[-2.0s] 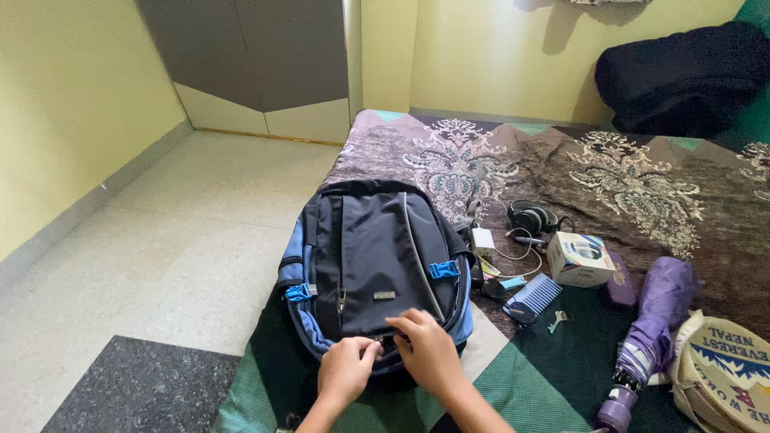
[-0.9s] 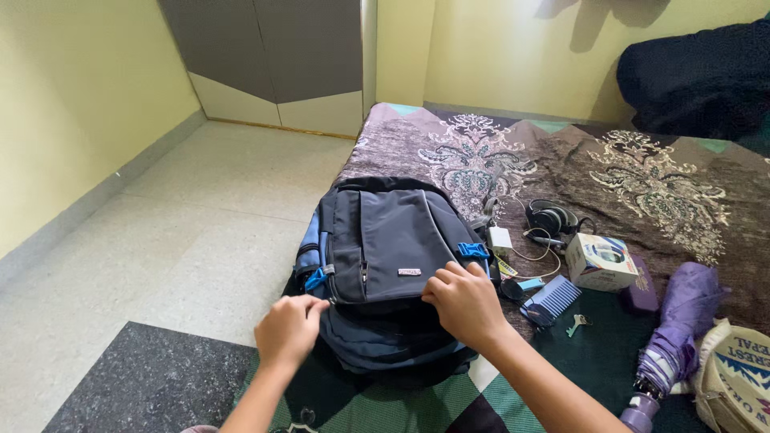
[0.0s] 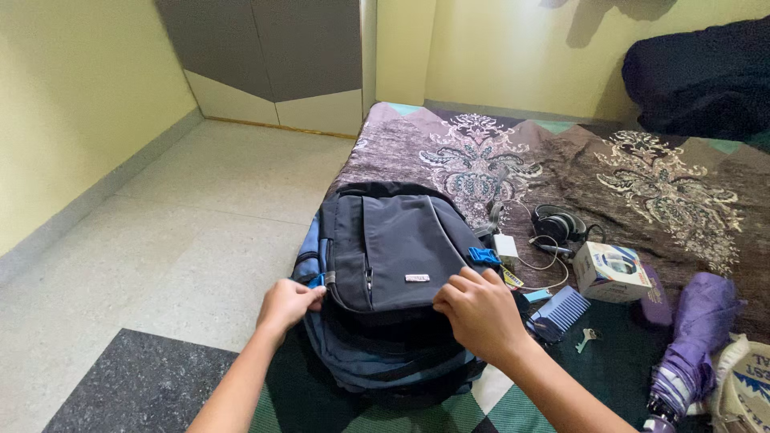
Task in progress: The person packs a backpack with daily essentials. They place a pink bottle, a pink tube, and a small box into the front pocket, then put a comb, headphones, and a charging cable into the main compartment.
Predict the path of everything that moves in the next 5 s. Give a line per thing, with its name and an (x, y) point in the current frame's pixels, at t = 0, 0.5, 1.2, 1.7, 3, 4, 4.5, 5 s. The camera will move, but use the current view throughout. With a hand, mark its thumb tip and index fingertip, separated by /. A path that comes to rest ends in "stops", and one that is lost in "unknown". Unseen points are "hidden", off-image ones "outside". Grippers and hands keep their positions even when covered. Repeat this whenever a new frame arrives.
blue and black backpack: (391, 286) (392, 285) (394, 285) (394, 280) (393, 287) (405, 288) (398, 268) (399, 251)
left hand: (322, 290)/(316, 301) (323, 284)/(315, 283) (327, 295)/(324, 262) (322, 284)/(317, 280) (375, 252)/(371, 244) (370, 195)/(378, 181) (357, 147)/(348, 143) (359, 145)/(362, 137)
right hand: (436, 307)/(444, 307) (436, 311)/(443, 310) (438, 312)/(446, 312) (439, 315)/(445, 316) (445, 295)/(450, 295) (407, 368)/(423, 350) (411, 366)/(424, 348) (411, 336)/(425, 339)

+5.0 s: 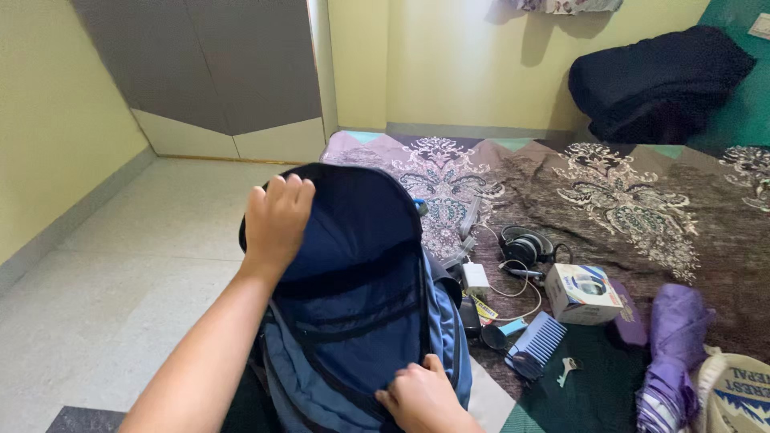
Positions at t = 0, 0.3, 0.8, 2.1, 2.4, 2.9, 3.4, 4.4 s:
left hand: (301, 192)/(303, 184) (305, 241)/(305, 213) (305, 294)/(309, 246) (288, 307)/(313, 260) (296, 310)/(314, 257) (349, 310)/(325, 244) (327, 319)/(332, 246) (318, 264)/(336, 202)
right hand: (381, 402)/(398, 402) (337, 388)/(319, 343) (318, 345)/(313, 336) (339, 324)/(351, 327) (382, 314)/(390, 318) (341, 324)/(345, 330) (292, 345)/(303, 345) (337, 383)/(349, 345)

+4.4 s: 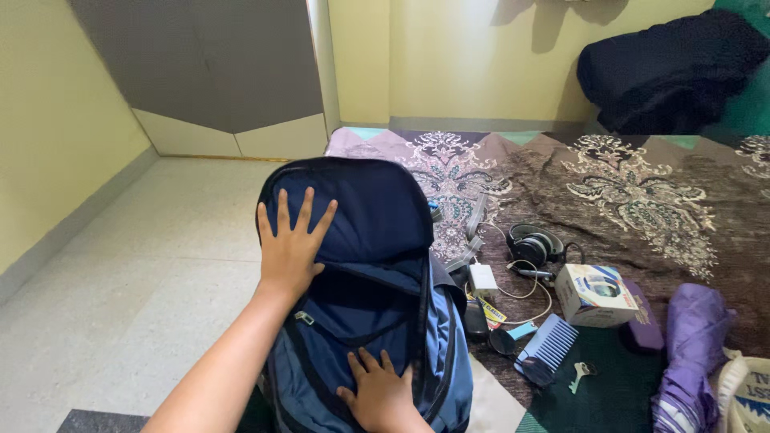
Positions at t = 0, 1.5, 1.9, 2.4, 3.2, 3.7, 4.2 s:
blue and black backpack: (363, 307) (352, 323) (349, 318) (344, 313) (346, 318) (349, 322) (352, 317)
left hand: (318, 268)/(335, 204) (318, 317)/(329, 248) (322, 321)/(330, 248) (329, 313)/(331, 250) (328, 307)/(322, 259) (312, 308)/(324, 265) (311, 311)/(328, 269)
right hand: (340, 393)/(353, 352) (540, 430)/(545, 388) (542, 432)/(546, 396) outside/(548, 404) outside/(549, 401) (549, 428)/(555, 398) (556, 374)/(556, 355)

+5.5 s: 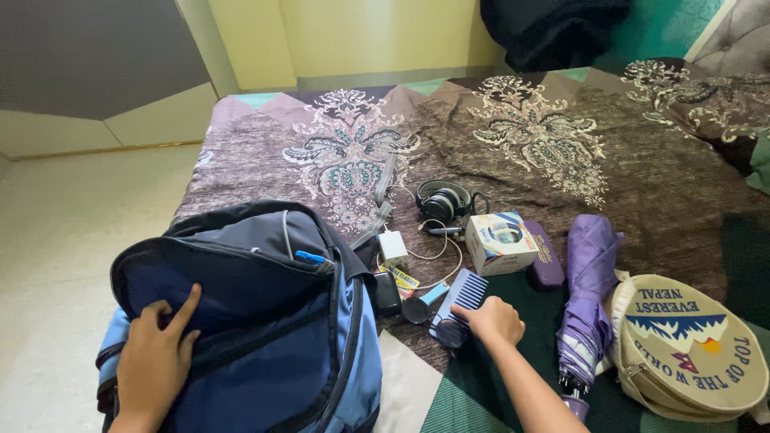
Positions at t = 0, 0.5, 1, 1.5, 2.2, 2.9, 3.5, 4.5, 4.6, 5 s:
blue and black backpack: (247, 322) (246, 328) (243, 338) (244, 354) (246, 351) (244, 357) (243, 377) (237, 395) (236, 398) (217, 381)
light blue wide-tooth comb: (458, 304) (464, 308) (474, 302) (496, 307) (500, 351) (488, 359) stops
dark round sunglasses: (433, 322) (433, 322) (433, 322) (433, 322) (433, 322) (433, 322) (448, 342) (411, 320) (398, 327) (305, 337)
left hand: (198, 334)/(200, 290) (198, 341)/(201, 294) (187, 369)/(196, 307) (190, 415)/(196, 362) (194, 426)/(191, 388) (190, 429)/(184, 406) (189, 428)/outside (133, 308)/(136, 294) (125, 288)/(129, 278) (110, 246)/(110, 246)
right hand: (452, 309)/(484, 314) (459, 310)/(478, 319) (476, 305)/(486, 310) (497, 312)/(509, 314) (507, 339)/(516, 338) (472, 359)/(482, 349) (459, 368)/(477, 356) (432, 340)/(426, 326) (413, 343)/(405, 330) (315, 328)/(313, 320)

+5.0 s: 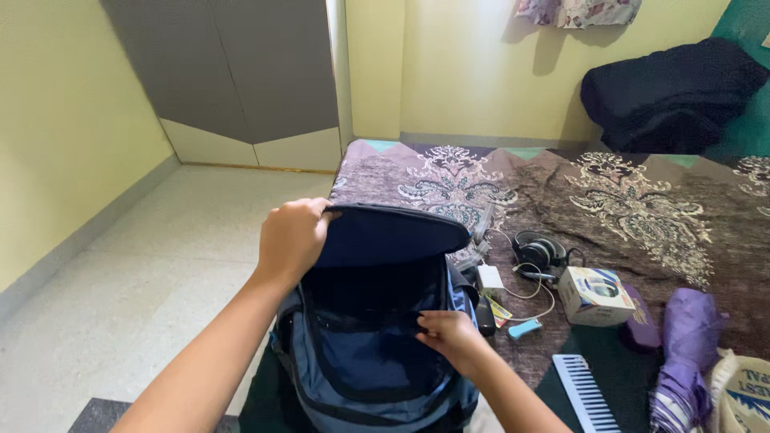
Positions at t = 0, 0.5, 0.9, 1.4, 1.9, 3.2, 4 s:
blue and black backpack: (375, 322) (381, 304) (380, 294) (381, 309) (371, 317) (353, 310) (345, 303)
dark round sunglasses: (403, 331) (389, 294) hidden hidden hidden hidden hidden
left hand: (335, 210)/(329, 211) (334, 205)/(331, 201) (332, 204)/(331, 198) (329, 209)/(327, 204) (324, 221)/(318, 215) (305, 319)/(302, 303) (412, 356)/(408, 304)
right hand: (421, 320)/(417, 315) (398, 288)/(399, 282) (403, 291)/(408, 280) (415, 313)/(417, 288) (454, 334)/(448, 317) (562, 365)/(553, 358) (504, 333)/(504, 324)

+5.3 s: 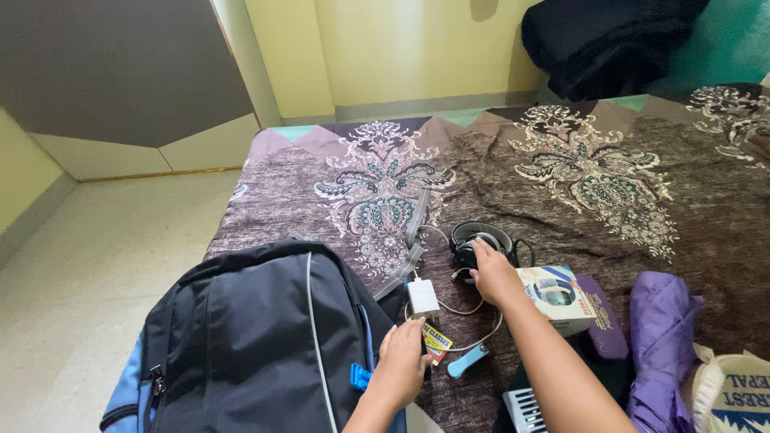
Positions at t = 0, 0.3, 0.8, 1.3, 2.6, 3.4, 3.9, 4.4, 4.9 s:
blue and black backpack: (259, 345) (259, 345) (259, 345) (259, 345) (259, 345) (284, 371) (295, 362) (300, 354) (305, 341)
black and silver headphones: (480, 249) (482, 248) (468, 269) (477, 342) outside outside outside outside (269, 395)
left hand: (431, 359)/(422, 319) (431, 360)/(423, 321) (429, 370)/(423, 332) (442, 384)/(424, 351) outside/(385, 428) outside (210, 390)/(197, 379) (194, 295)/(169, 292) (172, 280)/(147, 282)
right hand: (473, 271)/(476, 239) (480, 278)/(482, 247) (466, 305)/(475, 277) (466, 370)/(489, 333) outside/(451, 428) outside outside (375, 395)/(359, 393) (303, 352)/(330, 342)

